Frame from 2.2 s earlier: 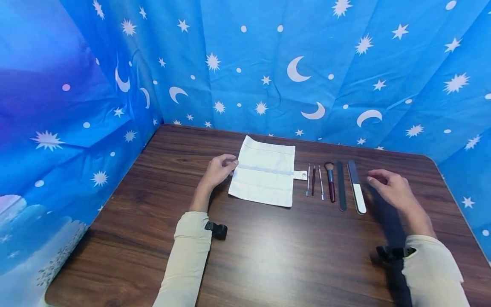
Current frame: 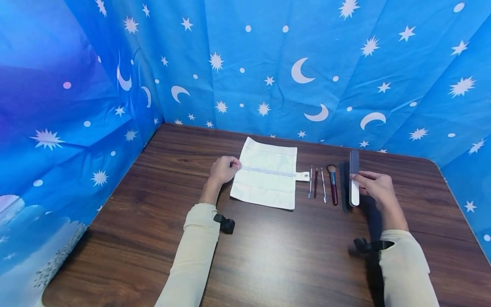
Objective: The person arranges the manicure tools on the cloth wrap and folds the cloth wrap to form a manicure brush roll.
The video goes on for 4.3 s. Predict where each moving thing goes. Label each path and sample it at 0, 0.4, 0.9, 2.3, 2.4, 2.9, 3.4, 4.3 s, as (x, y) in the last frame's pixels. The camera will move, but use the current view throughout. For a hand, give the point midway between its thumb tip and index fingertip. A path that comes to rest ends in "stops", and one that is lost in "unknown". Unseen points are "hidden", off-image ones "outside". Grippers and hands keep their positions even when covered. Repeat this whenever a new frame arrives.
grey and white nail buffer: (354, 178) (343, 171) (323, 163) (274, 149) (270, 149) (260, 145) stops
right hand: (358, 174) (345, 166) (326, 159) (278, 148) (276, 147) (265, 145) stops

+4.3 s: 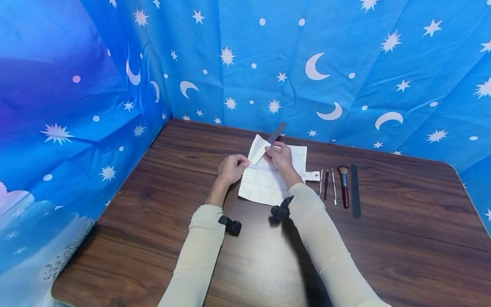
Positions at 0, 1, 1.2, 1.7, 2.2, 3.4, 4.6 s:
grey and white nail buffer: (268, 144) (261, 151) (260, 151) (261, 151) (258, 154) (255, 160) (255, 162)
right hand: (272, 145) (265, 151) (265, 150) (270, 144) (267, 147) stops

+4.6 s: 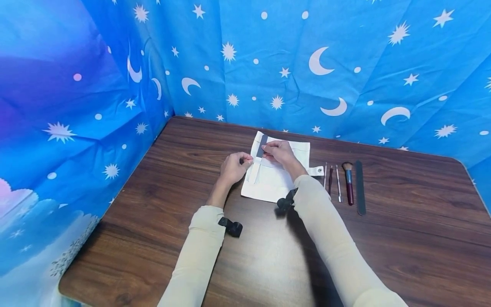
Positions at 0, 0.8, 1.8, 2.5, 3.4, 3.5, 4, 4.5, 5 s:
left hand: (255, 160) (251, 182) (251, 180) (270, 163) stops
right hand: (266, 146) (268, 146) (265, 156) (269, 151) (363, 162) (367, 170) (365, 181) stops

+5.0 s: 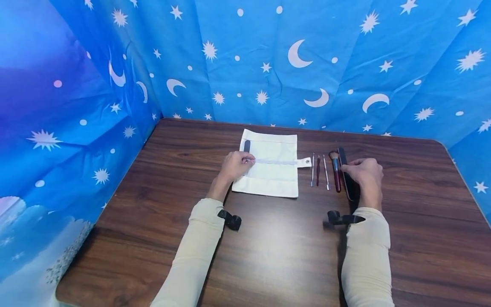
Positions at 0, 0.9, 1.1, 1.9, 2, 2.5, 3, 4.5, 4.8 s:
black nail file: (346, 172) (347, 161) (336, 153) (277, 139) (274, 139) (270, 136) (262, 145) (260, 155) (257, 160)
right hand: (349, 167) (350, 153) (341, 146) (282, 136) (280, 135) (275, 135) (267, 144) (268, 142) (264, 151)

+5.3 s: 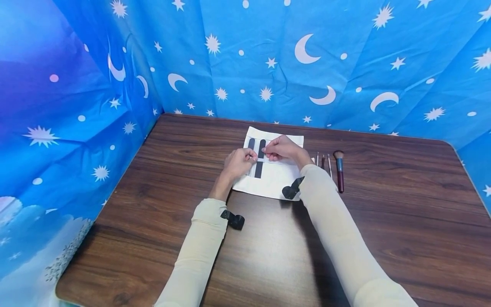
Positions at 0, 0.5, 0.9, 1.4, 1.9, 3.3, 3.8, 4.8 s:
red-handled brush: (339, 171) (339, 171) (339, 171) (339, 171) (340, 171) (330, 150) (298, 136) (284, 138)
left hand: (259, 158) (262, 157) (270, 156) (272, 159) (272, 160) (271, 161) (273, 157) (274, 155)
right hand: (267, 152) (270, 150) (279, 139) (338, 136) (346, 160) (336, 140) (303, 129) (290, 133)

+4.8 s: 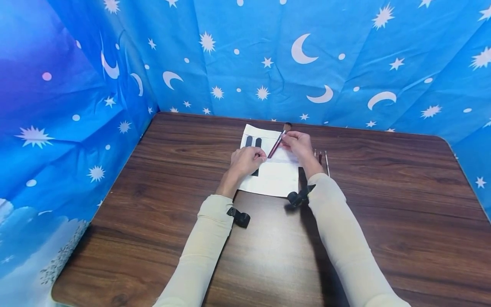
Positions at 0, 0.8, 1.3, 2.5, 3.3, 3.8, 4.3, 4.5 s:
red-handled brush: (279, 141) (269, 156) (269, 156) (268, 163) stops
left hand: (269, 157) (268, 158) (267, 159) (269, 159) (279, 161) stops
right hand: (286, 135) (274, 148) (275, 145) (283, 151) (314, 146) (333, 159) (328, 165) (330, 168)

